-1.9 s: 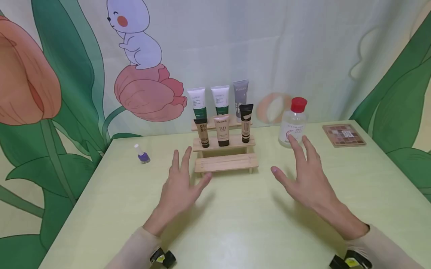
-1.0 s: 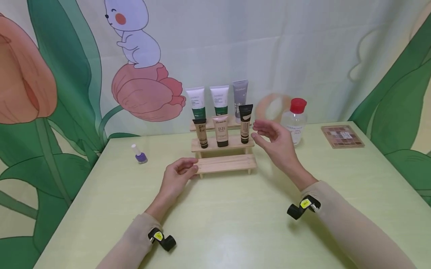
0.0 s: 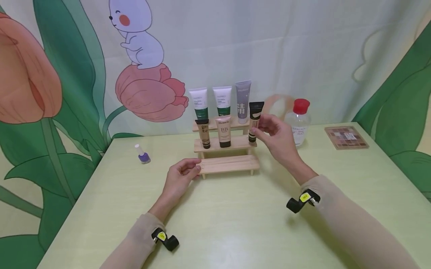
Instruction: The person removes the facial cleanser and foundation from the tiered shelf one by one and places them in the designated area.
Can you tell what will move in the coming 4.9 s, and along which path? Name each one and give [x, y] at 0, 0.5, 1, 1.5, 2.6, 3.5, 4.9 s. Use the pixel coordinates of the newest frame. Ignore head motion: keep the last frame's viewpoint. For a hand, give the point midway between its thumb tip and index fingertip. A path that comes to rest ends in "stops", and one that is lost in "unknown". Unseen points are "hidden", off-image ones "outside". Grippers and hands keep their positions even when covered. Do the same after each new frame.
black and beige foundation tube: [255, 122] [289, 114] [323, 113] [351, 125] [358, 176] [365, 188] [365, 188]
right hand: [251, 125] [281, 119] [311, 118] [337, 128] [345, 167] [357, 161] [235, 130]

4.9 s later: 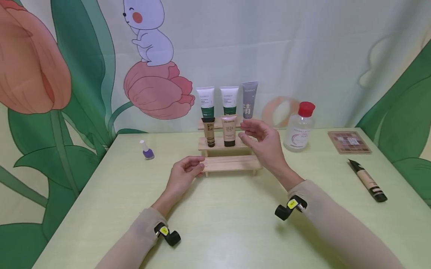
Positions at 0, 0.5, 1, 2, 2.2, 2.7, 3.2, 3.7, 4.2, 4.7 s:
pink BB cream tube: [229, 131] [229, 131] [234, 130] [299, 127] [312, 129] [332, 144] [329, 167] [324, 176] [324, 179] [325, 180]
right hand: [240, 130] [229, 132] [234, 131] [294, 128] [306, 130] [324, 144] [321, 162] [317, 168] [318, 170] [323, 169]

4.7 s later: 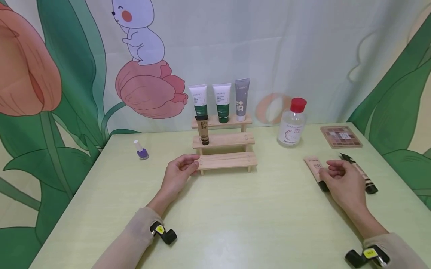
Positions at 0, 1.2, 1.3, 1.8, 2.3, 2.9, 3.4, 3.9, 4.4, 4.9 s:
small tan foundation tube: [203, 130] [203, 130] [203, 130] [203, 130] [203, 131] [237, 119] [284, 116] [293, 144] [287, 167] [284, 175]
right hand: [316, 164] [225, 129] [217, 129] [203, 128] [204, 129] [235, 119] [279, 116] [288, 140] [282, 160] [280, 165]

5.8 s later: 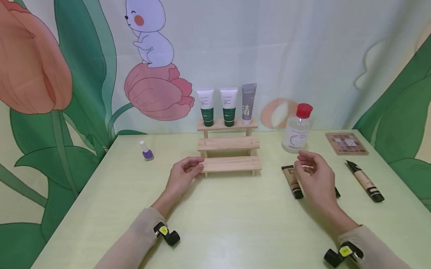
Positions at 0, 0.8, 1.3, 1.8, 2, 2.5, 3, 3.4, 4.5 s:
gray facial cleanser tube: [248, 103] [248, 103] [248, 103] [247, 104] [246, 104] [257, 97] [294, 97] [347, 91] [428, 162]
right hand: [291, 154] [259, 113] [249, 107] [244, 106] [243, 107] [253, 103] [286, 101] [332, 98] [401, 157]

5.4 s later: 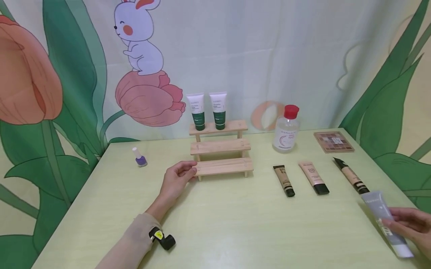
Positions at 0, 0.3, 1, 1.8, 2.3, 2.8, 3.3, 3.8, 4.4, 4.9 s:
gray facial cleanser tube: [387, 223] [385, 225] [366, 209] stops
white and green cleanser tube: [219, 111] [219, 111] [219, 111] [219, 111] [219, 111] [219, 111] [219, 111] [220, 111] [235, 108] [258, 109]

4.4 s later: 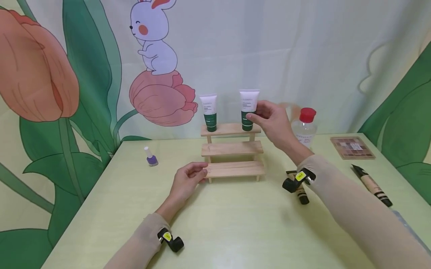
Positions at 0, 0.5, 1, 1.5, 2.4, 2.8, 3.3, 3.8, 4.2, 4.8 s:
white and green cleanser tube: [249, 110] [273, 112] [319, 118] [356, 151] [365, 222] [363, 231] [364, 234] [366, 236] [366, 236] hidden
right hand: [246, 114] [268, 115] [310, 121] [346, 150] [353, 208] [350, 213] [352, 214] [361, 210] [347, 183] [266, 133]

